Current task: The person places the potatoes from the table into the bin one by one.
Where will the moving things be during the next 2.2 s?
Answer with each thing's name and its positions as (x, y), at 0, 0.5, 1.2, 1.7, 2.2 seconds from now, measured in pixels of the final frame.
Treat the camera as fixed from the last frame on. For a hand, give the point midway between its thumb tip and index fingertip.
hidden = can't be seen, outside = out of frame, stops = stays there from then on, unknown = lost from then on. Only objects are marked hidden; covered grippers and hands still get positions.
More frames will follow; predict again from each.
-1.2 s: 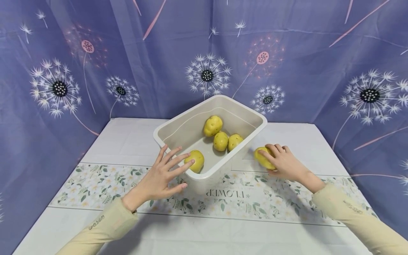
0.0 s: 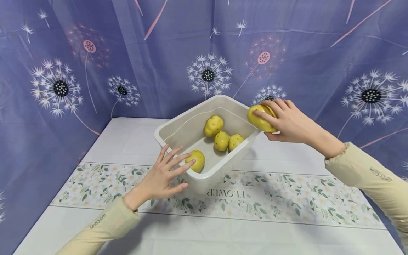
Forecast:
yellow potato: (262, 118) (244, 105) (233, 103) (229, 112) (235, 131)
right hand: (262, 123) (244, 109) (232, 107) (231, 110) (237, 111)

